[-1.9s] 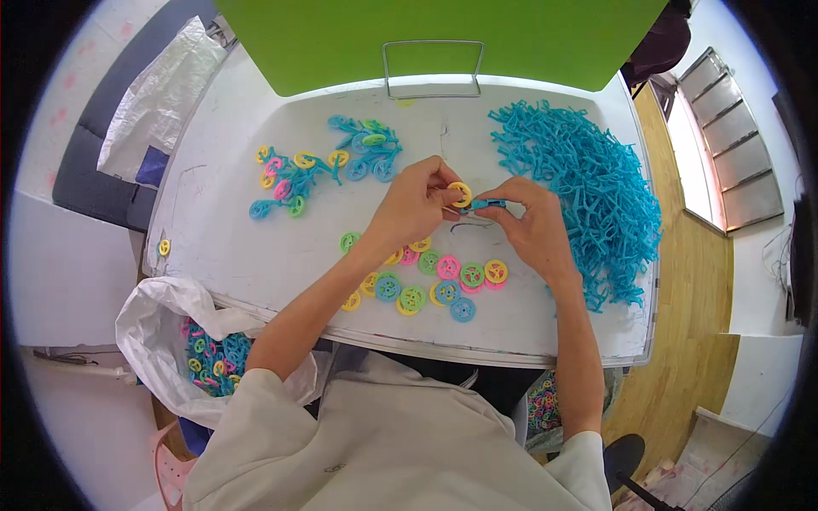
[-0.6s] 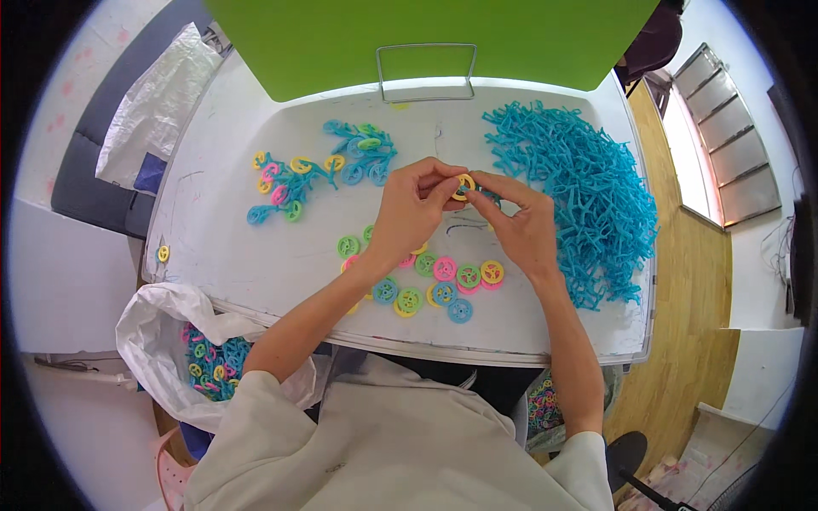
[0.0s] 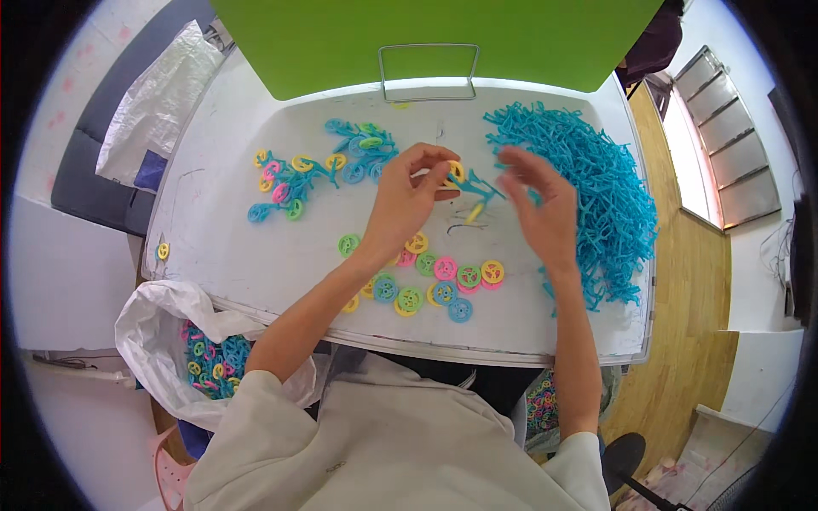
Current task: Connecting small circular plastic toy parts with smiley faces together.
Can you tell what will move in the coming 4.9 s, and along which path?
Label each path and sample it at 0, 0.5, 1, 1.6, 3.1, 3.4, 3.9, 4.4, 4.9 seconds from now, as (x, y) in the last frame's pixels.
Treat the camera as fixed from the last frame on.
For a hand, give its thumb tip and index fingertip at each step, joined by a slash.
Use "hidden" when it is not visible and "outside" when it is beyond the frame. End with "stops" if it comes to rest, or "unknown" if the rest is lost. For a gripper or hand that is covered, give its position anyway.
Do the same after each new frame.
teal toy bicycle frame with a yellow wheel: (474, 190) (427, 166) (378, 144) (378, 144) hidden hidden hidden hidden hidden
yellow smiley wheel: (452, 174) (411, 156) (368, 139) stops
teal toy bicycle frame: hidden (511, 177) (503, 171) (501, 190) (496, 182) (498, 183) (499, 189) (539, 177) (514, 181)
yellow smiley wheel: (417, 243) (417, 243) (448, 212) (465, 184) (471, 175) (472, 174) (471, 183) (519, 197) hidden
yellow smiley wheel: (492, 271) (492, 271) (492, 271) (492, 271) (492, 271) (492, 271) (492, 271) (492, 271) (472, 178)
pink smiley wheel: (404, 257) (404, 257) (441, 236) (456, 231) stops
green smiley wheel: hidden (393, 237) (410, 236) (414, 228) (414, 228) (414, 228) (414, 228) (414, 228) hidden
left hand: (447, 163)/(455, 158) (369, 120)/(374, 109) (452, 214)/(448, 205) (461, 170)/(464, 178) (463, 170)/(468, 161) (464, 172)/(469, 164) (462, 176)/(469, 168) (496, 250)/(498, 231) (472, 177)/(474, 177)
right hand: (500, 187)/(504, 163) (515, 196)/(518, 172) (518, 188)/(516, 173) (488, 192)/(488, 179) (486, 192)/(492, 169) (485, 189)/(493, 170) (484, 197)/(495, 170) (511, 181)/(513, 167) (502, 180)/(506, 169)

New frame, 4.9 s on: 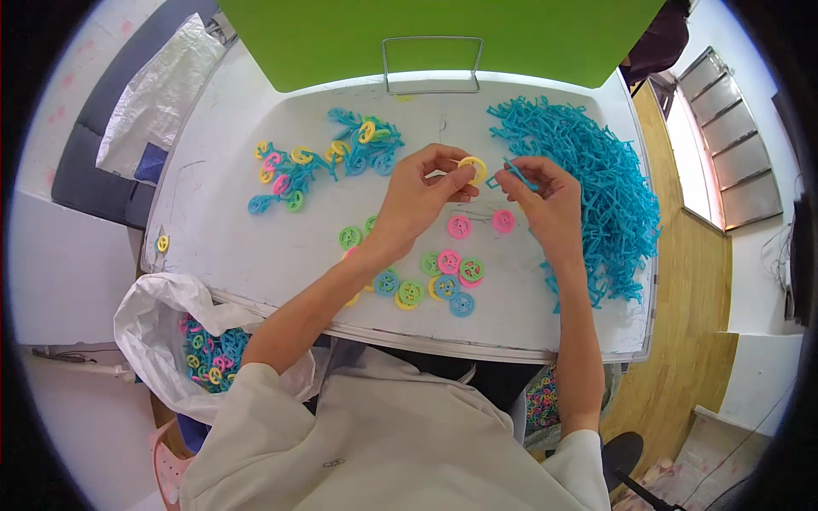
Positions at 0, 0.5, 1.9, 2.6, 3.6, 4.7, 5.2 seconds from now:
teal toy bicycle frame: (514, 175) (507, 183) (496, 189) (476, 184) (345, 156) hidden hidden
yellow smiley wheel: hidden hidden (491, 216) (466, 205) (336, 171) stops
yellow smiley wheel: (472, 171) (468, 178) (477, 174) (461, 162) (344, 142) stops
pink smiley wheel: (459, 226) (459, 226) (459, 226) (459, 226) (472, 189) (470, 174) (467, 164)
teal toy bicycle frame: hidden hidden hidden hidden (540, 181) (509, 172) (505, 169)
left hand: (472, 170)/(474, 171) (468, 170)/(468, 178) (468, 173)/(474, 163) (451, 153)/(456, 147) (474, 195)/(469, 190) (472, 172)/(471, 167) (465, 161)/(465, 164)
right hand: (502, 174)/(506, 163) (488, 181)/(490, 176) (490, 179)/(489, 178) (492, 180)/(487, 169) (541, 178)/(544, 168) (492, 182)/(492, 171) (499, 175)/(495, 162)

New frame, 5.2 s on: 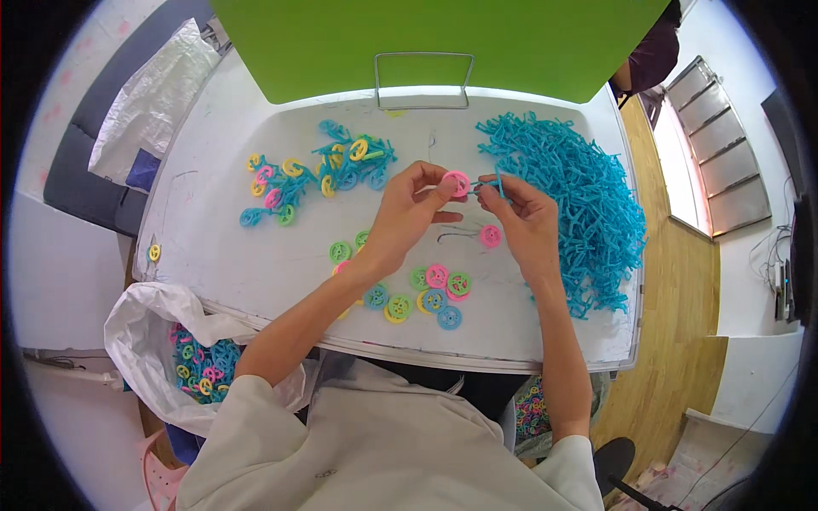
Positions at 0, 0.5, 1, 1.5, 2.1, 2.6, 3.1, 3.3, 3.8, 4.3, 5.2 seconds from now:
pink smiley wheel: (455, 184) (446, 197) (446, 202) (456, 192) (456, 190) (444, 181) (510, 203) (509, 203) (508, 205) hidden hidden
pink smiley wheel: (491, 235) (491, 235) (491, 235) (491, 235) (491, 235) (491, 235) (491, 231) (473, 227) (449, 199) (442, 213) (455, 194)
teal toy bicycle frame: (492, 185) (479, 198) (477, 198) (472, 207) (473, 215) (461, 201) (503, 176) (511, 183) (488, 199) (472, 213) (478, 200)
left hand: (453, 178)/(453, 180) (448, 194)/(445, 193) (449, 198)/(443, 198) (452, 185)/(457, 180) (451, 189)/(455, 178) (444, 177)/(448, 172) (486, 242)/(492, 227) (471, 227)/(480, 216) (459, 195)/(463, 194) (449, 214)/(454, 214) (450, 185)/(463, 178)
right hand: (486, 191)/(483, 178) (469, 206)/(467, 194) (467, 207)/(463, 197) (473, 208)/(474, 195) (471, 200)/(471, 201) (475, 209)/(470, 192) (501, 186)/(499, 178) (504, 189)/(508, 182) (479, 212)/(487, 203) (466, 222)/(470, 213) (470, 208)/(476, 184)

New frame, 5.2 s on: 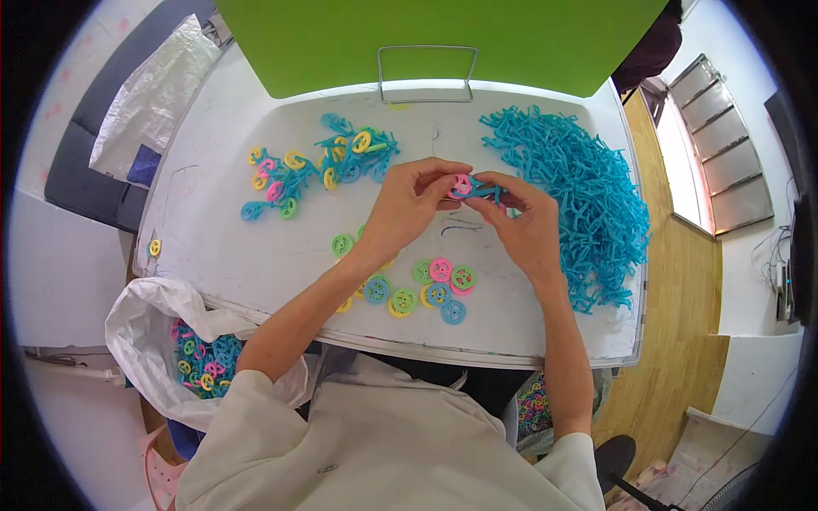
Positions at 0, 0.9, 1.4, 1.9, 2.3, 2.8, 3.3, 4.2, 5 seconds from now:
pink smiley wheel: hidden (480, 220) (438, 173) (378, 155) (331, 143) stops
pink smiley wheel: (460, 187) (453, 187) (405, 142) (351, 141) (312, 142) stops
teal toy bicycle frame: (483, 193) (478, 192) (434, 149) hidden hidden hidden hidden hidden hidden
green smiley wheel: (404, 228) (404, 228) (404, 228) (404, 228) (429, 213) (468, 190) (450, 171) (456, 185) (456, 183)
teal toy bicycle frame: hidden hidden hidden (529, 220) (542, 185) (490, 212) (477, 194) (490, 187) (487, 186)
left hand: (455, 177)/(468, 171) (450, 176)/(463, 171) (405, 133)/(415, 128) (370, 134)/(370, 121) (432, 217)/(429, 201) (478, 184)/(479, 188) (446, 164)/(454, 170) (459, 175)/(460, 185) (453, 173)/(461, 168)
right hand: (475, 201)/(481, 177) (470, 200)/(479, 181) (541, 208)/(550, 189) (542, 221)/(534, 204) (552, 179)/(548, 170) (500, 184)/(493, 177) (481, 201)/(481, 172) (484, 198)/(482, 180) (477, 197)/(486, 168)

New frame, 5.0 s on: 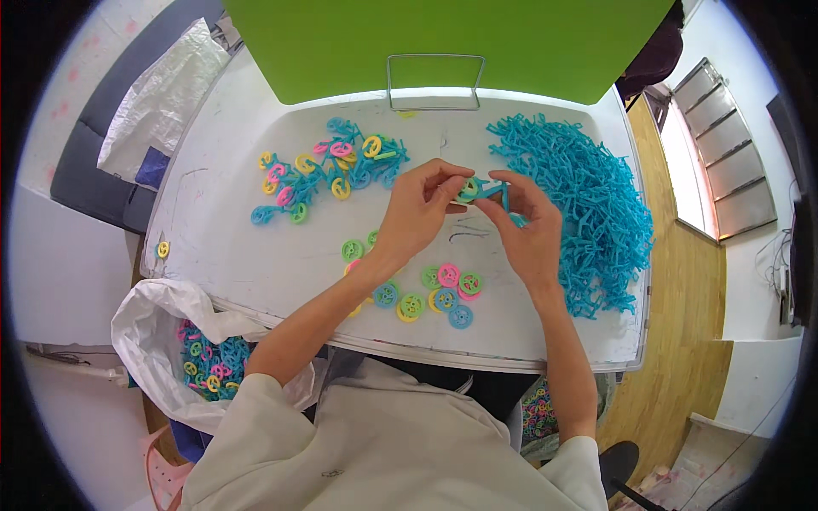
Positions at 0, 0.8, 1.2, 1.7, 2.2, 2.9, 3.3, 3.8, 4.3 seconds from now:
green smiley wheel: (465, 190) (468, 190) (467, 191) (465, 191) (471, 189) (518, 198) hidden hidden hidden
teal toy bicycle frame: (495, 193) (493, 194) (488, 193) (485, 194) (500, 183) (531, 193) (534, 195) (507, 199) (496, 204)
green smiley wheel: (470, 284) (470, 284) (470, 284) (470, 284) (470, 284) (470, 284) (479, 247) (464, 189) (464, 196)
pink smiley wheel: (469, 294) (469, 294) (469, 294) (469, 294) (469, 294) (469, 294) (474, 263) (466, 257) (466, 257)
left hand: (461, 181)/(469, 175) (457, 185)/(466, 177) (457, 185)/(465, 178) (454, 182)/(462, 173) (470, 196)/(473, 180) (492, 228)/(492, 198) (481, 254)/(479, 245) (468, 183)/(467, 185) (465, 190)/(465, 195)
right hand: (485, 204)/(494, 176) (480, 205)/(491, 190) (491, 203)/(496, 191) (486, 204)/(492, 195) (494, 198)/(507, 166) (535, 175)/(531, 156) (516, 182)/(511, 177) (490, 205)/(492, 188) (478, 210)/(481, 197)

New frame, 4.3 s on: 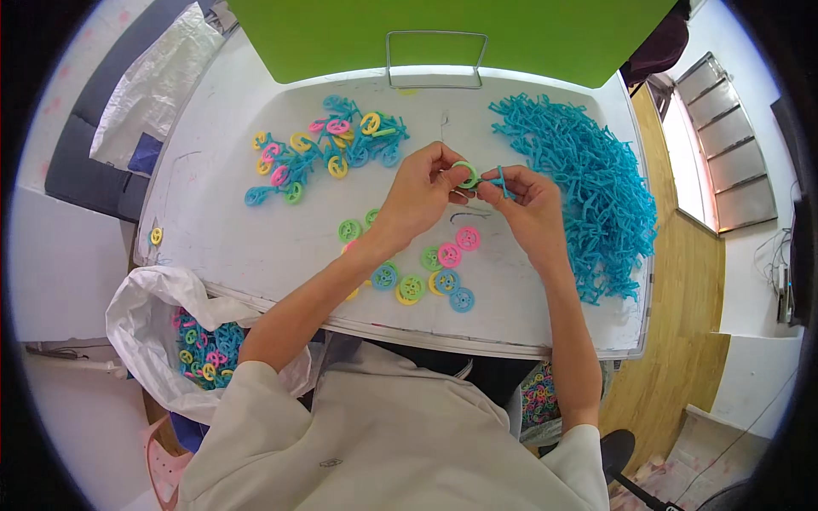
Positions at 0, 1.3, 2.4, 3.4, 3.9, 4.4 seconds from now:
green smiley wheel: hidden (510, 214) (475, 203) hidden hidden hidden
teal toy bicycle frame: (498, 184) (502, 175) (483, 174) hidden hidden hidden
pink smiley wheel: (468, 239) (468, 239) (468, 239) (467, 240) (468, 187) (466, 179)
pink smiley wheel: (450, 255) (450, 255) (450, 255) (448, 258) (482, 272) (482, 272)
teal toy bicycle frame: hidden hidden hidden (513, 195) (507, 180) (497, 174)
left hand: (467, 169)/(466, 174) (472, 166)/(484, 159) (459, 157)/(473, 155) (450, 251)/(452, 230) (472, 184)/(465, 183) (468, 167)/(464, 176)
right hand: (480, 189)/(483, 177) (494, 181)/(499, 165) (501, 179)/(494, 158) (509, 200)/(510, 183) (513, 172)/(517, 156) (498, 179)/(500, 167)

